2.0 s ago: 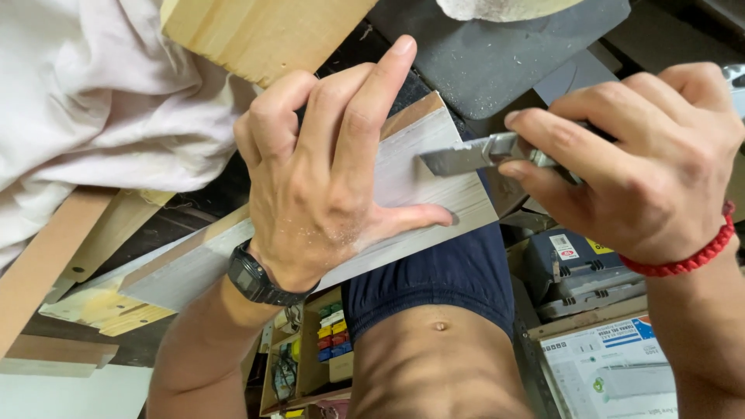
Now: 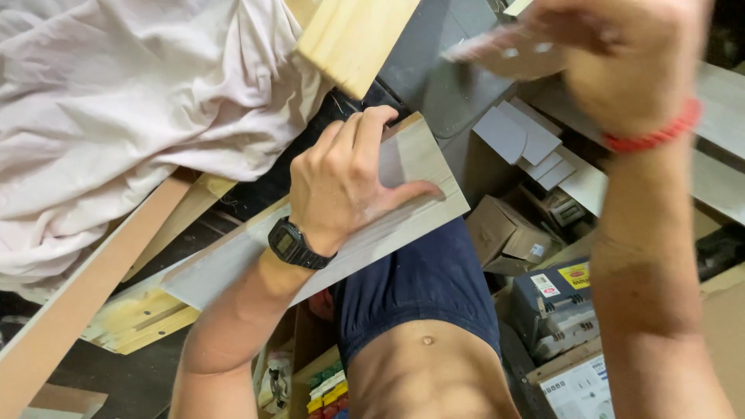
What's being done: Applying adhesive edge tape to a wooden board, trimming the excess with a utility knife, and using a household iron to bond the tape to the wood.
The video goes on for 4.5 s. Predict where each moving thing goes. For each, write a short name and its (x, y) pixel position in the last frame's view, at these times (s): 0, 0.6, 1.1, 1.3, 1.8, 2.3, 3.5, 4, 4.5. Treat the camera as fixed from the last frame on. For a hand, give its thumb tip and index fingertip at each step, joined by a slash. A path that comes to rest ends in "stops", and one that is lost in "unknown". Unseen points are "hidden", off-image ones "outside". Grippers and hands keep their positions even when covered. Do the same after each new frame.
grey wood-grain board: (332, 219) (325, 224) (323, 224) (323, 225) (328, 222) (328, 220) (332, 208) (333, 211) (339, 202)
round sanding disc with holes: (512, 49) (454, 212) (432, 193) (436, 196) (439, 203) (428, 177) (445, 203) (430, 177) (430, 171)
left hand: (449, 189)/(388, 120) (371, 115)/(357, 141) (377, 120)/(363, 143) (379, 128)/(367, 145) (392, 142)/(376, 146) (396, 142)/(377, 145) (391, 138)/(381, 138) (389, 136)/(381, 138) (383, 127)/(382, 133)
right hand: (580, 22)/(536, 15) (452, 170)/(464, 162) (430, 148)/(442, 142) (439, 154)/(446, 154) (440, 160)/(462, 174) (426, 129)/(444, 144) (445, 169)/(469, 179) (419, 132)/(456, 146) (426, 129)/(459, 148)

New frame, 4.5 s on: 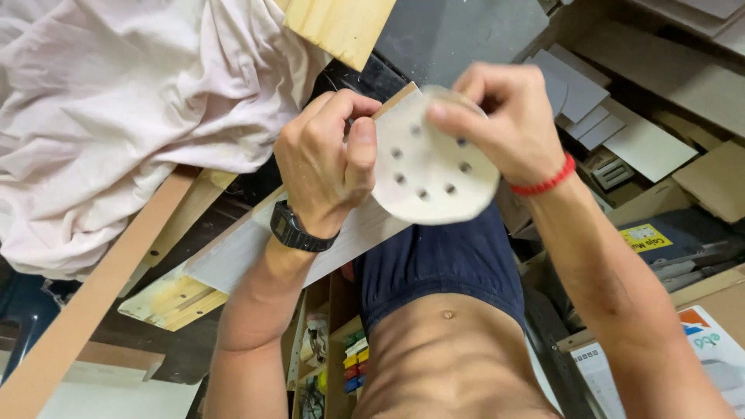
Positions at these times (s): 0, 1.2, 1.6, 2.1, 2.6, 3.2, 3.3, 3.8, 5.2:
grey wood-grain board: (329, 200) (348, 194) (334, 192) (336, 212) (348, 226) (338, 224) stops
round sanding disc with holes: (433, 156) (548, 251) (535, 229) (581, 207) (500, 187) (492, 189) (475, 153) (493, 182) hidden
left hand: (366, 121)/(375, 120) (458, 179)/(488, 169) (455, 197)/(484, 125) (463, 195)/(370, 88) (463, 214)/(417, 128) (463, 213)/(415, 130) (455, 204)/(417, 130) (452, 205)/(414, 131) (474, 217)/(412, 126)
right hand: (426, 110)/(465, 128) (580, 205)/(579, 192) (560, 216)/(553, 195) (576, 238)/(599, 212) (508, 207)/(514, 187) (482, 204)/(479, 179) (465, 171)/(462, 144) (475, 197)/(472, 170) (469, 157)/(454, 128)

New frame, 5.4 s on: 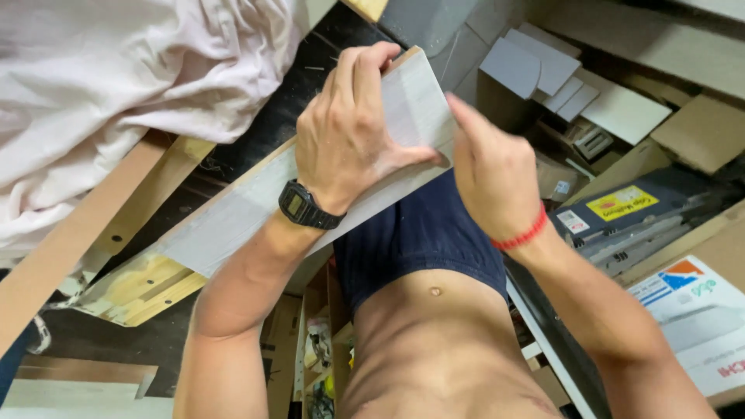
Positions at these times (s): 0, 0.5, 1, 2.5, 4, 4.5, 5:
grey wood-grain board: (326, 177) (327, 176) (324, 177) (351, 185) (337, 314) (334, 218) (320, 194)
round sanding disc with holes: hidden (471, 77) (476, 68) (699, 51) (462, 188) (559, 151) (581, 123)
left hand: (457, 157)/(388, 55) (403, 114)/(394, 56) (451, 166)/(385, 50) (460, 187)/(420, 115) (346, 305)/(357, 258) (329, 150)/(322, 167) (326, 119)/(303, 146)
right hand: (466, 134)/(449, 100) (441, 94)/(428, 50) (417, 138)/(411, 101) (721, 45)/(709, 23) (473, 201)/(460, 179) (569, 153)/(568, 121) (588, 127)/(590, 93)

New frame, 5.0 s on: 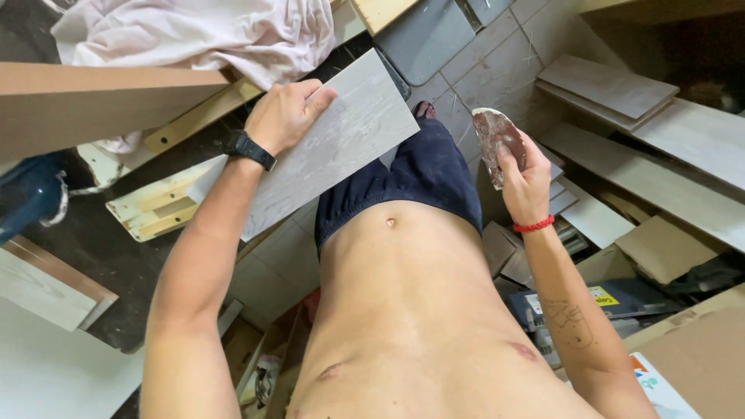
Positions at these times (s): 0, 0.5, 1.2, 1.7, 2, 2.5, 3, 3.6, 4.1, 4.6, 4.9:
grey wood-grain board: (314, 145) (309, 140) (296, 150) (294, 151) (291, 153) (294, 153) (297, 150) (310, 143) (338, 120) stops
round sanding disc with holes: (498, 144) (440, 142) (410, 151) (406, 155) (406, 157) (407, 157) (407, 155) (404, 151) (471, 146) (415, 124) (416, 120)
left hand: (333, 90)/(314, 112) (339, 119)/(313, 73) (356, 171)/(324, 89) (355, 171)/(322, 89) (354, 173)/(320, 89) (353, 173)/(323, 93) (351, 172)/(321, 92) (363, 166)/(323, 90) (365, 159)/(327, 80) stops
right hand: (502, 148)/(504, 125) (444, 142)/(430, 135) (413, 141)/(401, 136) (410, 143)/(399, 143) (413, 148)/(403, 150) (414, 151)/(401, 154) (415, 147)/(404, 149) (409, 146)/(411, 165) (478, 157)/(474, 132) (416, 129)/(407, 115) (418, 129)/(406, 117)

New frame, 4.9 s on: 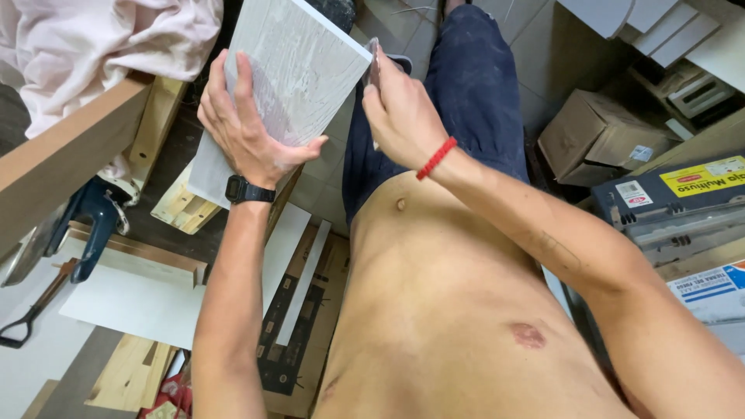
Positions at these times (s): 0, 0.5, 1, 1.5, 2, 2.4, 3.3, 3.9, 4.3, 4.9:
grey wood-grain board: (279, 99) (279, 100) (279, 95) (281, 77) (282, 74) (280, 76) (258, 85) (249, 100) (252, 101) (254, 108)
round sanding disc with holes: (372, 70) (369, 79) (367, 83) (370, 57) (373, 31) (435, 56) (374, 9) (376, 24) (387, 28) (404, 5)
left hand: (331, 140)/(240, 57) (331, 142)/(239, 59) (330, 139)/(241, 56) (327, 132)/(234, 44) (328, 129)/(236, 42) (326, 132)/(235, 45) (324, 129)/(229, 48) (317, 131)/(227, 50) stops
right hand: (375, 85)/(359, 69) (368, 91)/(348, 73) (370, 95)/(349, 69) (361, 97)/(365, 35) (374, 89)/(380, 18) (433, 105)/(424, 34) (386, 60)/(338, 40) (389, 65)/(346, 44) (415, 65)/(359, 32) (422, 38)/(381, 3)

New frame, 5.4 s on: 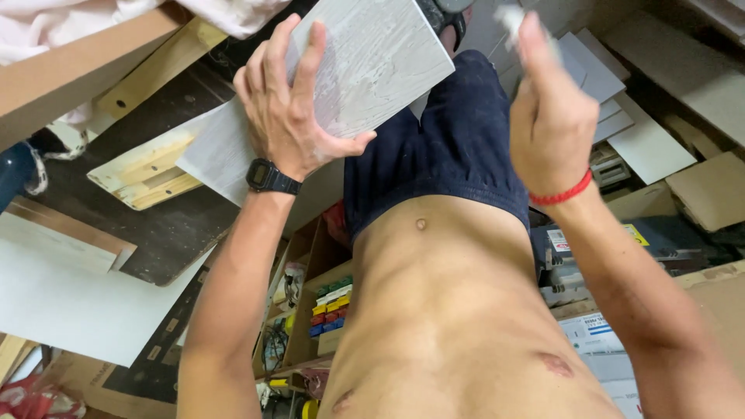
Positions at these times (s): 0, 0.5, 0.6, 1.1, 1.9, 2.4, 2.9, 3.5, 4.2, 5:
grey wood-grain board: (324, 97) (317, 101) stops
round sanding disc with holes: (518, 33) (482, 40) (474, 21) (470, 20) (463, 12) outside (474, 14) outside (506, 77) outside
left hand: (382, 136)/(316, 27) (380, 133)/(323, 31) (383, 133)/(323, 31) (381, 140)/(325, 34) (381, 143)/(331, 32) (379, 147)/(328, 33) (377, 142)/(329, 35) (381, 141)/(327, 32) stops
right hand: (539, 77)/(527, 31) (475, 84)/(431, 49) (473, 60)/(420, 6) (462, 67)/(422, 24) (438, 55)/(401, 15) (429, 27)/outside (447, 67)/(411, 36) (406, 42)/(371, 14) (519, 117)/(473, 94) (441, 18)/outside

